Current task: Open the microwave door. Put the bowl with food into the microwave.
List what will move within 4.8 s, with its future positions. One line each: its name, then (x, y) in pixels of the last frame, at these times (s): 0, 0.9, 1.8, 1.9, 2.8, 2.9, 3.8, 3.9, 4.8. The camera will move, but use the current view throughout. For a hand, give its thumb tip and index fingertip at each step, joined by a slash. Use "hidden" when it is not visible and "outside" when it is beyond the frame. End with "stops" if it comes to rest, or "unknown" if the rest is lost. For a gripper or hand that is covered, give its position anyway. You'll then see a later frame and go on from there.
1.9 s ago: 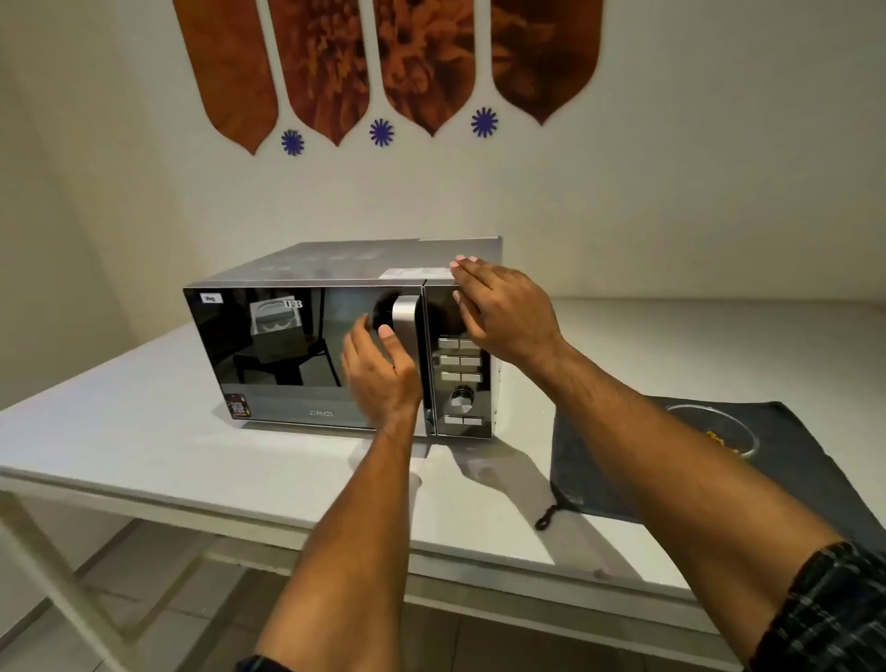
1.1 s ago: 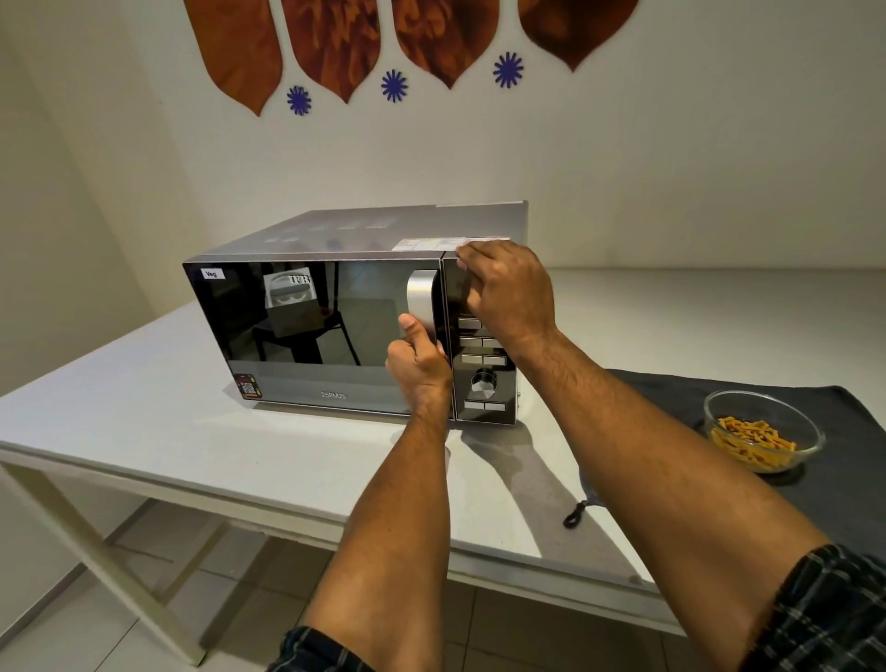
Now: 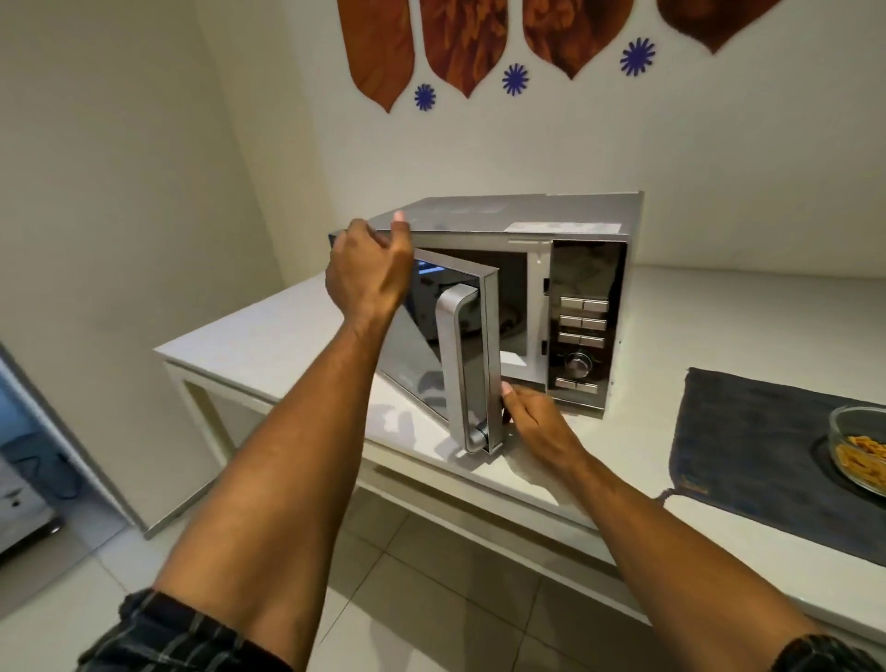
black glass microwave door: (422, 339) (346, 367) (275, 345) (273, 343) (258, 353) stops
glass bowl with yellow food: (864, 452) (864, 452) (864, 452) (864, 452) (864, 452) (864, 452) (864, 452) outside (808, 432)
left hand: (393, 209)/(383, 243) (343, 268)/(337, 276) (225, 292)/(249, 264) (218, 292)/(245, 260) (424, 294)/(425, 292) (463, 304)/(469, 309) (848, 383)/(856, 397) (849, 386)/(852, 401) (767, 374)/(768, 394)
right hand: (498, 390)/(479, 411) (381, 412)/(378, 423) (292, 415)/(287, 427) (281, 415)/(278, 425) (439, 368)/(445, 357) (489, 363)/(497, 346) outside outside (880, 406)/(831, 408)

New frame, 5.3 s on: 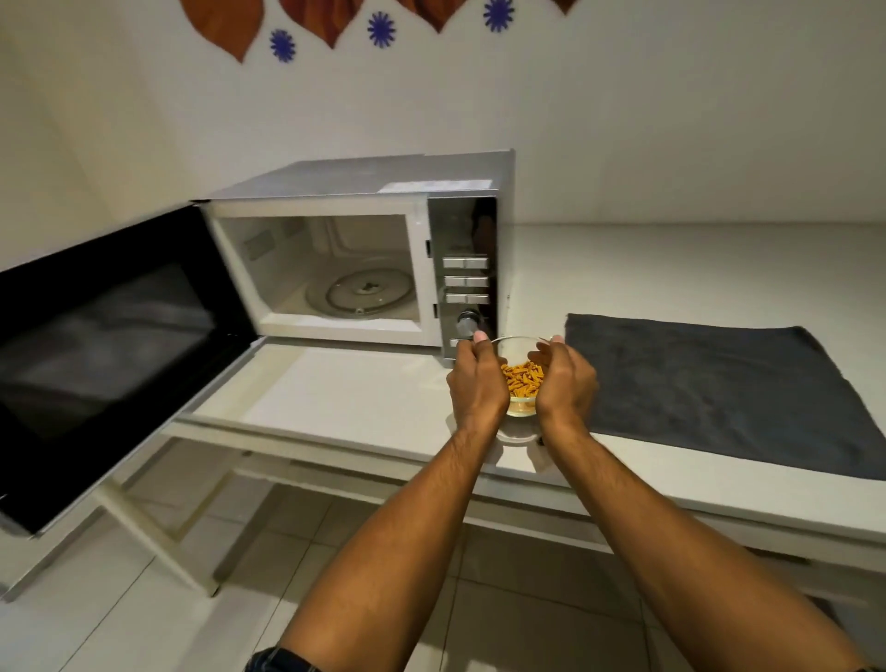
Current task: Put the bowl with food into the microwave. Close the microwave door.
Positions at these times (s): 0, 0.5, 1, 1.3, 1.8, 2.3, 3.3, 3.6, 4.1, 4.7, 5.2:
black glass microwave door: (97, 353) (97, 353) (97, 353) (97, 353) (97, 353) (97, 353) (97, 353) (97, 353) (133, 348) (162, 357) (259, 349)
glass bowl with yellow food: (522, 377) (393, 365) (355, 296) (359, 275) (367, 274) stops
left hand: (476, 333)/(492, 348) (327, 324)/(359, 340) (298, 259)/(323, 273) (312, 243)/(339, 265) (325, 242)/(351, 259) (327, 247)/(356, 264) (288, 245)/(295, 268) (230, 230)/(226, 244) (92, 246)/(51, 255) (90, 258)/(97, 280) (215, 229)/(223, 249)
right hand: (561, 339)/(535, 347) (412, 326)/(395, 345) (375, 262)/(358, 276) (379, 244)/(362, 258) (392, 247)/(371, 260) (394, 253)/(376, 263) (338, 288)/(339, 286) (270, 350)/(262, 345) (159, 436)/(146, 441) (221, 459)/(208, 460) (325, 402)/(308, 410)

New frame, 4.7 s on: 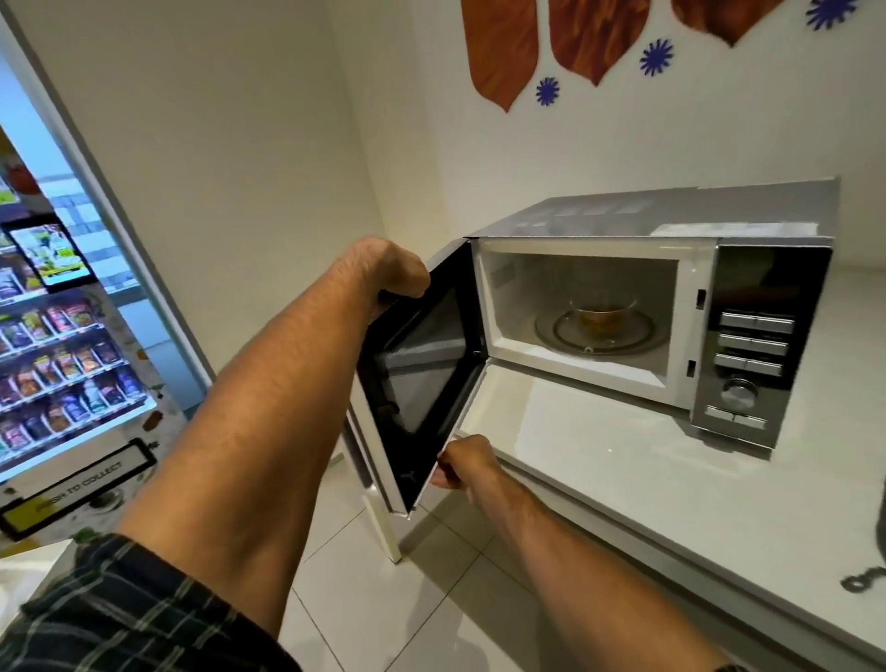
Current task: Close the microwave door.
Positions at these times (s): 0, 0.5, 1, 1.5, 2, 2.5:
black glass microwave door: (419, 363) (490, 371) (535, 347) (541, 327) (551, 319) (552, 318)
left hand: (407, 288)/(406, 304) (494, 269)/(493, 285) (561, 256)/(559, 267) (634, 244)/(637, 263) (655, 259)/(699, 300) (661, 257)/(695, 297)
right hand: (453, 464)/(446, 463) (555, 442)/(537, 444) (618, 266)/(610, 273) (674, 263)/(676, 263) (694, 248)/(756, 269) (697, 254)/(752, 269)

